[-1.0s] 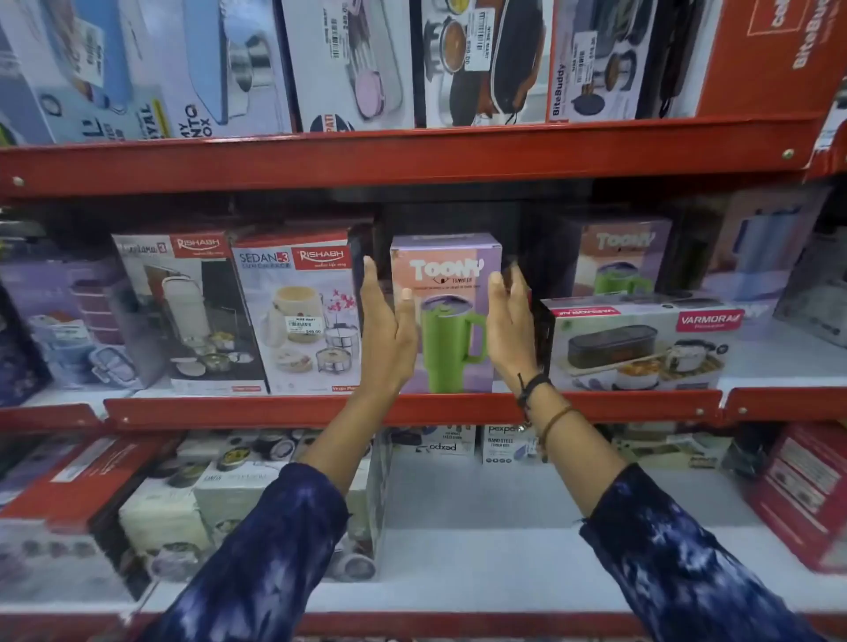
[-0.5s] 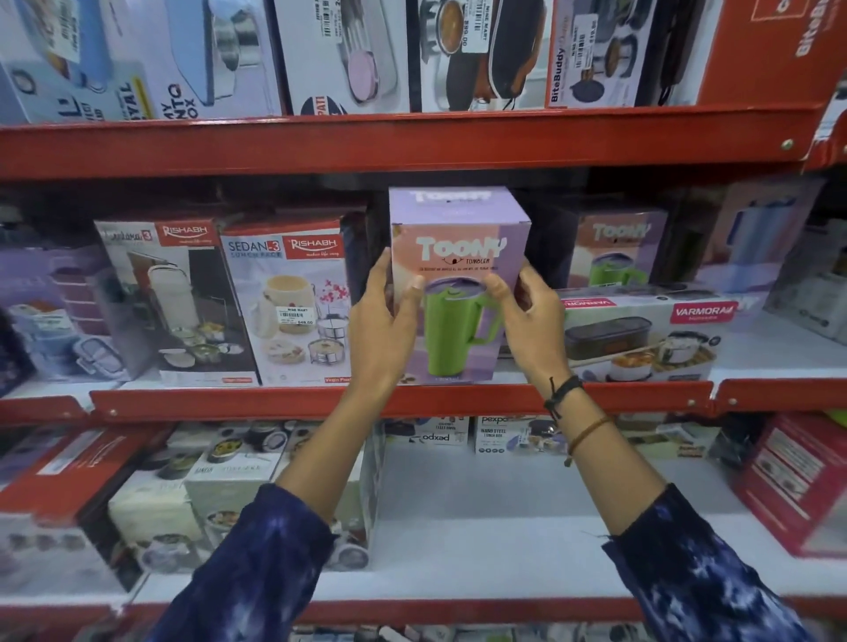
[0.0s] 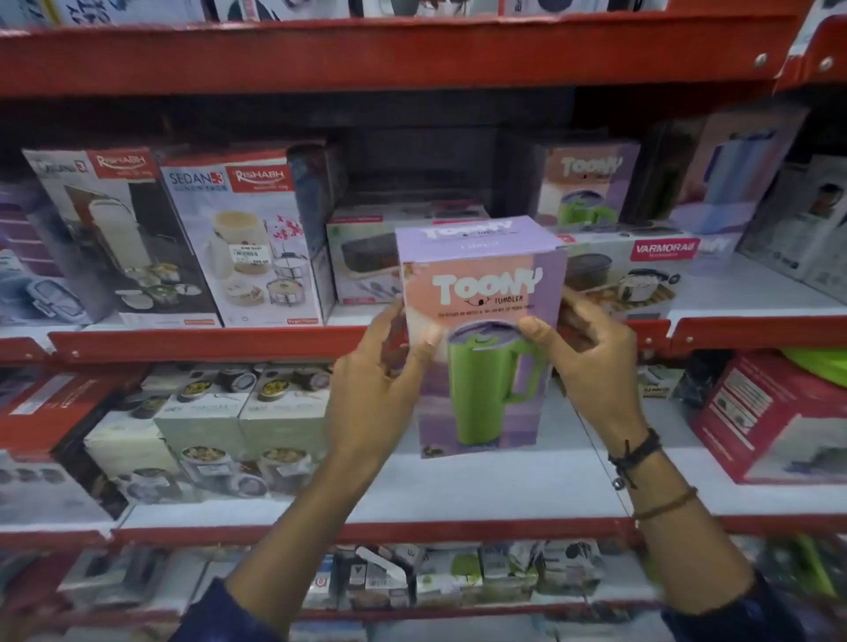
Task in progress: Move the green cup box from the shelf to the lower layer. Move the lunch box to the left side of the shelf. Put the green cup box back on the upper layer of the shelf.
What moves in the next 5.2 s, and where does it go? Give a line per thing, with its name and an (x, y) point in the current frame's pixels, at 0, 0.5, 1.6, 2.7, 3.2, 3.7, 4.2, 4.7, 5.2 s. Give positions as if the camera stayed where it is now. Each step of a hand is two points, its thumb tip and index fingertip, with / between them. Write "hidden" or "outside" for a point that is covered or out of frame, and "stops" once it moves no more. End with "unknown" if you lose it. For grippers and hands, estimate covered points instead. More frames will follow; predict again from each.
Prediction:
purple Toony green tumbler box: (480, 342) (516, 426) (516, 450) (516, 450) (516, 450) (516, 450) (516, 450) (518, 446) (541, 395)
white Varmora lunch box carton: (625, 274) (625, 274) (625, 274) (540, 310) (447, 261) (409, 273) stops
left hand: (436, 333)/(412, 296) (502, 431)/(476, 406) (525, 295)/(498, 264) (434, 318)/(422, 293) (394, 282)/(346, 244) (381, 303)/(340, 262) (408, 351)/(401, 327) (490, 474)/(477, 444) (497, 433)/(481, 402)
right hand: (523, 318)/(539, 281) (550, 438)/(554, 409) (669, 261)/(704, 248) (640, 322)/(647, 301) (513, 281)/(543, 254) (469, 295)/(502, 262) (523, 322)/(540, 304) (545, 475)/(554, 441) (585, 424)/(582, 395)

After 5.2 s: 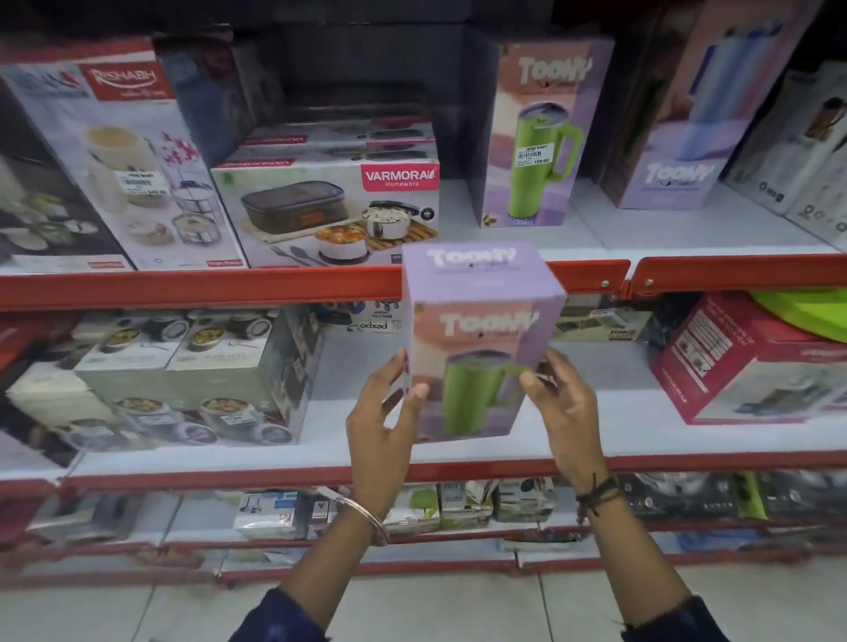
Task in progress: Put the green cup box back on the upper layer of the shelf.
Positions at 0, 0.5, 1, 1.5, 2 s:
purple Toony green tumbler box: (476, 344) (476, 341) (588, 149) (568, 161) (559, 165)
left hand: (422, 386)/(406, 353) (422, 344)/(411, 331) (496, 204)/(479, 165) (515, 194)/(497, 162) (515, 181)/(496, 161)
right hand: (520, 375)/(524, 343) (527, 328)/(527, 305) (632, 195)/(666, 149) (589, 197)/(625, 148) (583, 185)/(611, 144)

